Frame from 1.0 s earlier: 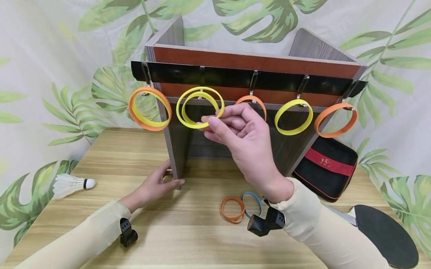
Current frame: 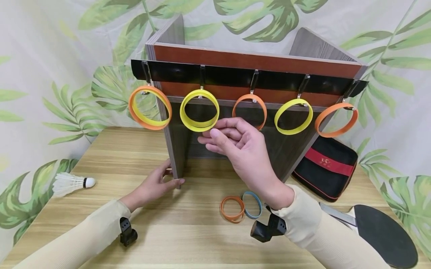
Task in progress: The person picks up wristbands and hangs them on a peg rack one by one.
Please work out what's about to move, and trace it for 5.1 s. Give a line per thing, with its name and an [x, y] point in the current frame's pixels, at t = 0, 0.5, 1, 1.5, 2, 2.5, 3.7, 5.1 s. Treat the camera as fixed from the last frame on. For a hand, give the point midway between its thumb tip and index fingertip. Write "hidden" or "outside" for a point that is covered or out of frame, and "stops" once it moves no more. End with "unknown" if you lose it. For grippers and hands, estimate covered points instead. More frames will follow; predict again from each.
orange wristband: [232, 207] [232, 207] [232, 207] [232, 207] [232, 207] [227, 200] [225, 162] [244, 112]
right hand: [204, 131] [202, 160] [219, 181] [228, 196] [227, 194] [224, 189] [235, 146] [256, 115]

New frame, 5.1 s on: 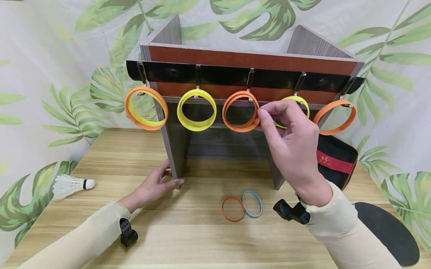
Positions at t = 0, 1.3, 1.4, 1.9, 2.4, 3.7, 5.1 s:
orange wristband: [233, 209] [233, 209] [233, 209] [233, 209] [233, 208] [242, 192] [292, 107]
right hand: [253, 114] [222, 174] [221, 181] [220, 198] [221, 196] [241, 183] [295, 115]

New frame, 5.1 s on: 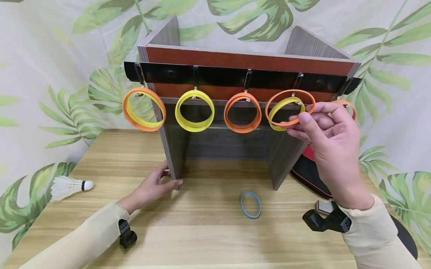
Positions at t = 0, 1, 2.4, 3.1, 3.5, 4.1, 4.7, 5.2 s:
orange wristband: [290, 108] [285, 115] [288, 115] stops
blue wristband: [251, 205] [251, 205] [251, 207] [249, 211] [251, 210] [277, 174] [338, 117] [335, 112]
right hand: [293, 115] [271, 134] [241, 196] [240, 199] [248, 197] [283, 166] [340, 122] [337, 118]

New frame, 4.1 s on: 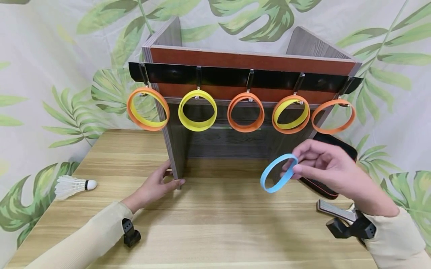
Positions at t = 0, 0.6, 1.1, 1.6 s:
blue wristband: [279, 173] [339, 116] [336, 112] [332, 116]
right hand: [285, 165] [341, 121] [338, 118] [332, 122]

